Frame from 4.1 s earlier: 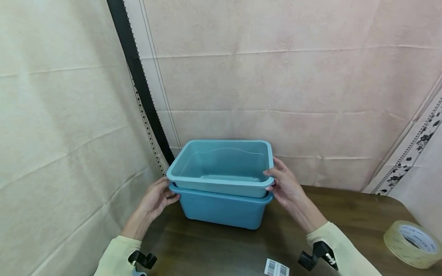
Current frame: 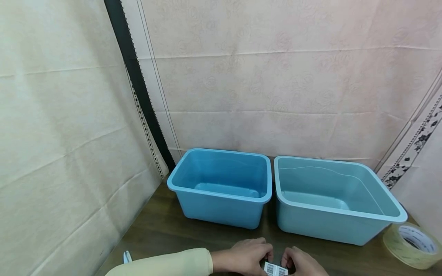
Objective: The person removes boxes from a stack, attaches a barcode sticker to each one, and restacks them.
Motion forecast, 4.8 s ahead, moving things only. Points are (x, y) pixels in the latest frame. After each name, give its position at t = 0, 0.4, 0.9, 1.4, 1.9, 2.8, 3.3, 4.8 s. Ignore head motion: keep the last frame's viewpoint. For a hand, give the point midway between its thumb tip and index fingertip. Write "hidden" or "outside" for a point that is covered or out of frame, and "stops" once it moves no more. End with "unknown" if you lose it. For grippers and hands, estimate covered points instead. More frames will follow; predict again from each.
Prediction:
white barcode sticker: (271, 269) (270, 263) (274, 240) (275, 241) (275, 243) (277, 247) (275, 243) (269, 238)
white barcode sticker: (282, 272) (281, 269) (285, 246) (282, 247) (281, 247) (282, 251) (283, 251) outside
white sticker backing paper: (276, 270) (276, 266) (279, 244) (279, 244) (279, 246) (279, 251) (279, 249) (269, 272)
left hand: (268, 270) (267, 260) (269, 240) (275, 241) (274, 243) (277, 245) (273, 241) (261, 239)
right hand: (281, 270) (280, 263) (281, 241) (278, 241) (277, 240) (277, 243) (280, 241) (273, 246)

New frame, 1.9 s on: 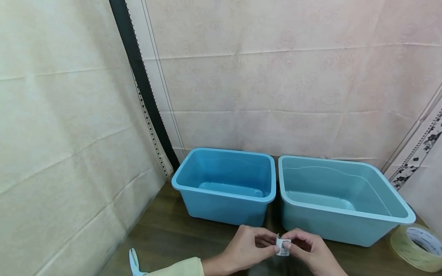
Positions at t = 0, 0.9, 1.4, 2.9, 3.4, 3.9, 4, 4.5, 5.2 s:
white barcode sticker: (279, 243) (280, 247) (278, 243) (272, 237) (271, 244) (264, 236) (261, 234) (238, 219) (215, 207)
white barcode sticker: (285, 247) (286, 250) (287, 251) (280, 275) hidden hidden hidden hidden hidden
white sticker backing paper: (282, 246) (283, 250) (282, 249) (272, 272) (272, 272) (272, 272) (272, 272) hidden hidden
left hand: (278, 243) (281, 245) (276, 241) (265, 239) (266, 245) (259, 231) (255, 230) (233, 219) (211, 209)
right hand: (281, 240) (281, 243) (284, 241) (277, 246) (271, 245) (267, 236) (264, 234) (241, 220) (217, 211)

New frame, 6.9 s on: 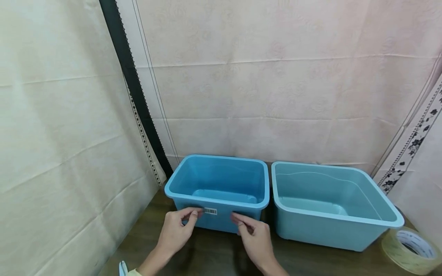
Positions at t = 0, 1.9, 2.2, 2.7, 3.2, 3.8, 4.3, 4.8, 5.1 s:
white barcode sticker: hidden hidden (280, 275) (274, 243) (267, 238) (269, 236) (272, 238) (284, 243) (281, 248)
white sticker backing paper: hidden hidden (275, 272) (267, 246) (263, 240) (264, 239) (262, 239) (259, 254) (260, 273)
left hand: (201, 212) outside (266, 269) (264, 242) (262, 233) (266, 233) (260, 232) (256, 247) (256, 270)
right hand: (233, 217) outside (271, 271) (270, 241) (269, 236) (267, 234) (273, 236) (286, 241) (283, 244)

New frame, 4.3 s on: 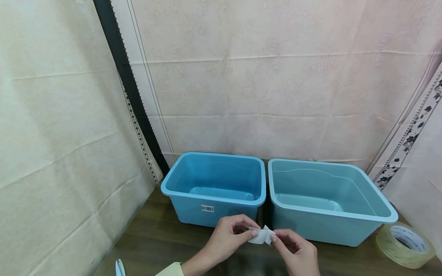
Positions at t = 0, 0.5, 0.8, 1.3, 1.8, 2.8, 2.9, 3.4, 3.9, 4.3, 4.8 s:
white barcode sticker: (269, 235) (280, 239) (277, 245) (277, 246) (279, 248) (299, 236) (303, 235) (322, 230) (328, 225) stops
white sticker backing paper: (258, 236) (255, 251) (256, 269) (252, 269) stops
left hand: (257, 229) (252, 244) (253, 266) (254, 252) (276, 245) (292, 237) (297, 237) (314, 232) (323, 230) stops
right hand: (269, 233) (282, 237) (279, 241) (278, 242) (279, 251) (304, 234) (308, 235) (328, 230) (335, 225) stops

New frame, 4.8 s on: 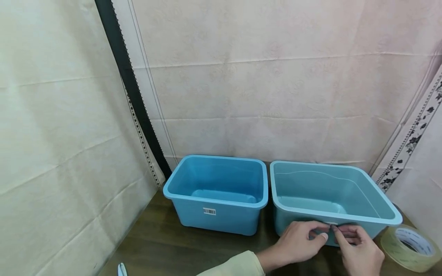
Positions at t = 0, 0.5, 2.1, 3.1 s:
left hand: (327, 231) (321, 229) (194, 176) (171, 174)
right hand: (337, 227) (344, 225) (421, 204) unknown

